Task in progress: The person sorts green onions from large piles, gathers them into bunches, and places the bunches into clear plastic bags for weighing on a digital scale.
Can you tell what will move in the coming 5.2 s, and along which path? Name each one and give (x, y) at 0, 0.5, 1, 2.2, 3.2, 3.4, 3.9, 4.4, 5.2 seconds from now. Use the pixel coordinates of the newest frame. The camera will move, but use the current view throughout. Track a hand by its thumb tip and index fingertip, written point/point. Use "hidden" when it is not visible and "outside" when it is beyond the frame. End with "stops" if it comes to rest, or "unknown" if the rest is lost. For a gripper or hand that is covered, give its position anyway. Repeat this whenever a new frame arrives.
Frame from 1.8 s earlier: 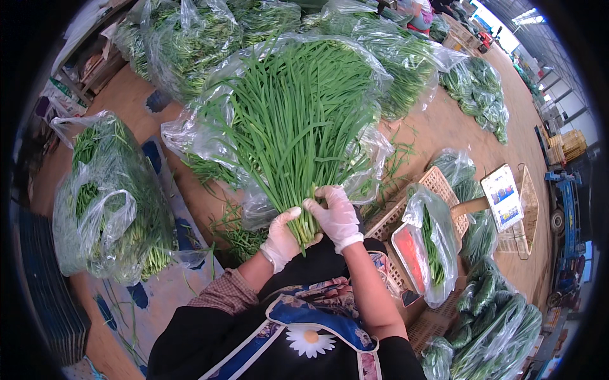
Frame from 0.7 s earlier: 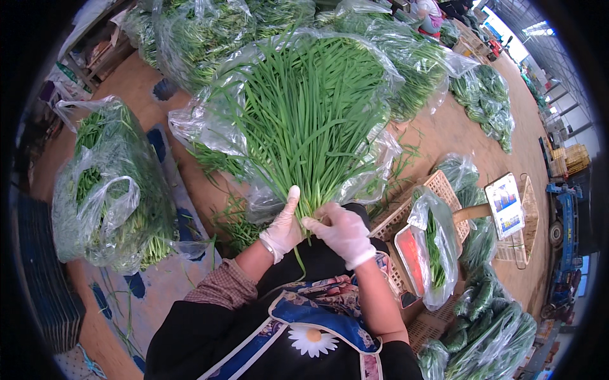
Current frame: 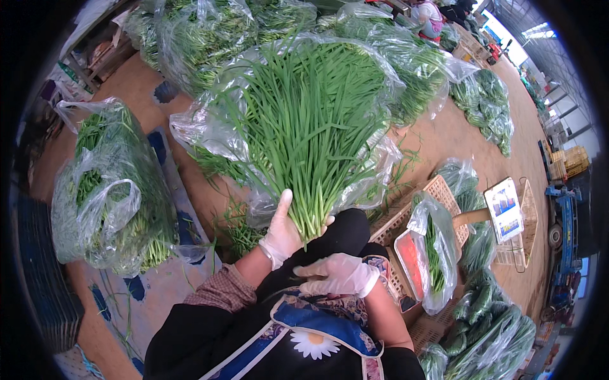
large bunch of green onions: (306, 157) (307, 154) (307, 158) (312, 157) (335, 147) (374, 163) (389, 144) (384, 195) (423, 246)
clear plastic bag of green onions: (433, 251) (433, 251) (433, 251) (433, 251) (433, 251) (433, 251) (433, 251) (451, 242) (439, 240)
left hand: (284, 193)/(319, 197) (305, 209)/(307, 202) (282, 197)/(303, 195) (297, 201)/(316, 202) (332, 223)/(327, 203) (349, 239)/(348, 202) (383, 237)/(389, 228) (405, 201)/(409, 196) (440, 189)/(441, 178)
right hand: (304, 283)/(304, 277) (323, 203)/(319, 196) (326, 198)/(323, 191) (316, 227)/(315, 221) (328, 210)/(322, 196) (345, 205)/(337, 200) (385, 231)/(390, 218) (406, 247)/(426, 217) (438, 272)/(450, 265)

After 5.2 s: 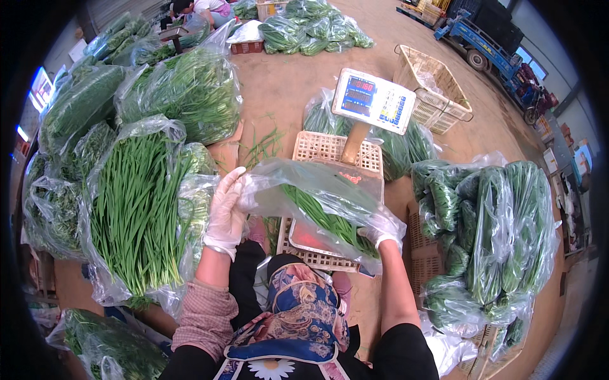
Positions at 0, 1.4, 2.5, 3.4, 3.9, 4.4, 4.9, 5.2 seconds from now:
clear plastic bag of green onions: (319, 207) (331, 203) (332, 213) (332, 213) (332, 213) (332, 213) (325, 211) (330, 219)
small bunch of green onions: hidden hidden (158, 246) (79, 266) (155, 286) (177, 281) (262, 223) (324, 218)
left hand: (239, 186)/(240, 171) (220, 227)/(201, 206) (174, 283)/(183, 273) (115, 288)/(118, 277) (187, 305)/(194, 293) (248, 282)/(245, 250) (258, 185)/(264, 185) (258, 212)/(258, 206)
right hand: (362, 224)/(371, 204) (395, 225)/(395, 215) (186, 292)/(186, 284) (183, 277)/(194, 276) (206, 317)/(213, 313) (240, 301)/(221, 281) (332, 222)/(324, 204) (367, 215)/(376, 205)

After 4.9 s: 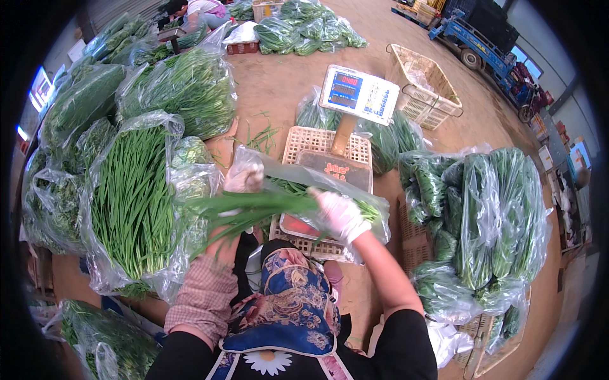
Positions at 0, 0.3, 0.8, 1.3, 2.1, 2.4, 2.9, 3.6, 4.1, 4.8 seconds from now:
clear plastic bag of green onions: (314, 195) (319, 205) (330, 210) (332, 215) (343, 225) (322, 228) (320, 225) (319, 212) (557, 144) (535, 213)
small bunch of green onions: (255, 206) (314, 204) hidden hidden hidden hidden hidden hidden hidden hidden
left hand: (251, 169)/(257, 169) (250, 193)/(250, 188) (257, 225)/(263, 213) (266, 218)/(243, 195) (312, 211)/(323, 203) (321, 228)/(326, 227) (324, 220)/(330, 228) (247, 212)/(251, 216) (238, 214)/(241, 218) (273, 283)/(274, 283)
right hand: (321, 205)/(312, 189) (355, 201)/(363, 191) (310, 191)/(323, 178) (378, 250)/(421, 227) (369, 251)/(356, 203) (358, 241)/(350, 244) (343, 245)/(339, 240) (356, 234)/(367, 208) (571, 208)/(592, 202) (534, 250)/(544, 233)

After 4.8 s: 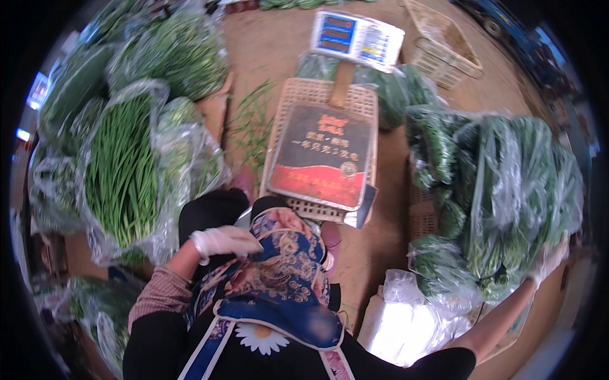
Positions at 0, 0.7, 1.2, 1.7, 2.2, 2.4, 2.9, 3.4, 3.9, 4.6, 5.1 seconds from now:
empty clear plastic bag: hidden (274, 237) (271, 236) (271, 230) (272, 226) (270, 228) (230, 210) (241, 208) (226, 187) (278, 158) (318, 154)
left hand: (251, 247)/(255, 246) (216, 174)/(224, 172) (216, 171)/(227, 171) (267, 214)/(261, 220) (257, 210)/(254, 215) (247, 199)/(246, 206) (203, 191)/(205, 195) (223, 210)/(222, 207) (163, 185)/(167, 184) (253, 137)/(235, 107) (261, 133)/(246, 111)
right hand: (550, 244)/(562, 228) (263, 229)/(271, 226) (272, 230)/(282, 234) (289, 209)/(293, 204) (285, 219)/(291, 212) (285, 235)/(287, 229) (233, 211)/(235, 204) (227, 197)/(228, 208) (266, 156)/(258, 161) (318, 113)/(324, 103) (389, 164)/(395, 140)

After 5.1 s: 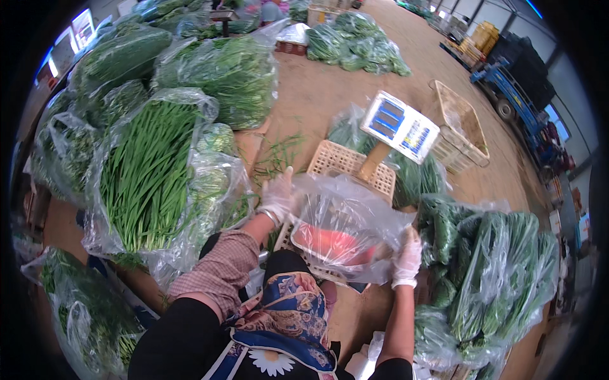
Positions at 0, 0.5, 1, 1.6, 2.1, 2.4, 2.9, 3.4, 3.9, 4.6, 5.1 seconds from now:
empty clear plastic bag: (347, 226) (325, 228) stops
bunch of green onions: hidden hidden (160, 204) (174, 207) (179, 209) (178, 207) (184, 197) (187, 197) (179, 205) (174, 203) (190, 201)
left hand: (302, 193)/(294, 167) (170, 229)/(152, 212) (171, 241)/(153, 229) (116, 223)/(114, 221) (159, 256)/(155, 248) (164, 254)/(157, 244) (180, 256)/(177, 242) (164, 246)/(165, 244) (138, 227)/(131, 221) (167, 233)/(171, 240) (170, 298)/(167, 300)
right hand: (403, 247)/(413, 228) (347, 239)/(362, 216) (180, 243)/(182, 234) (173, 229)/(181, 228) (183, 231)/(185, 231) (186, 237)/(183, 228) (181, 229)/(184, 229) (184, 229)/(184, 232) (181, 245)/(176, 230) (179, 230)/(173, 227) (184, 231)/(186, 226)

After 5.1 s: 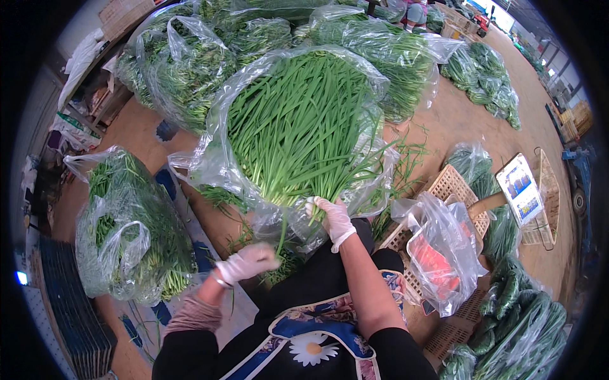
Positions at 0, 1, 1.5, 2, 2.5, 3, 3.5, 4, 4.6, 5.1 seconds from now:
left hand: (273, 261)/(266, 262) (280, 184)/(270, 182) (315, 222)/(315, 211) (309, 213)/(310, 199) (278, 194)/(277, 194) (318, 208)/(316, 210) (306, 220)/(309, 210) (312, 220)/(310, 221) (311, 225)/(311, 226) (323, 236)/(322, 236)
right hand: (317, 198)/(318, 193) (324, 198)/(317, 196) (324, 199)/(318, 193) (321, 201)/(322, 192) (325, 199)/(321, 195) (325, 199)/(320, 198) (327, 198)/(320, 197) stops

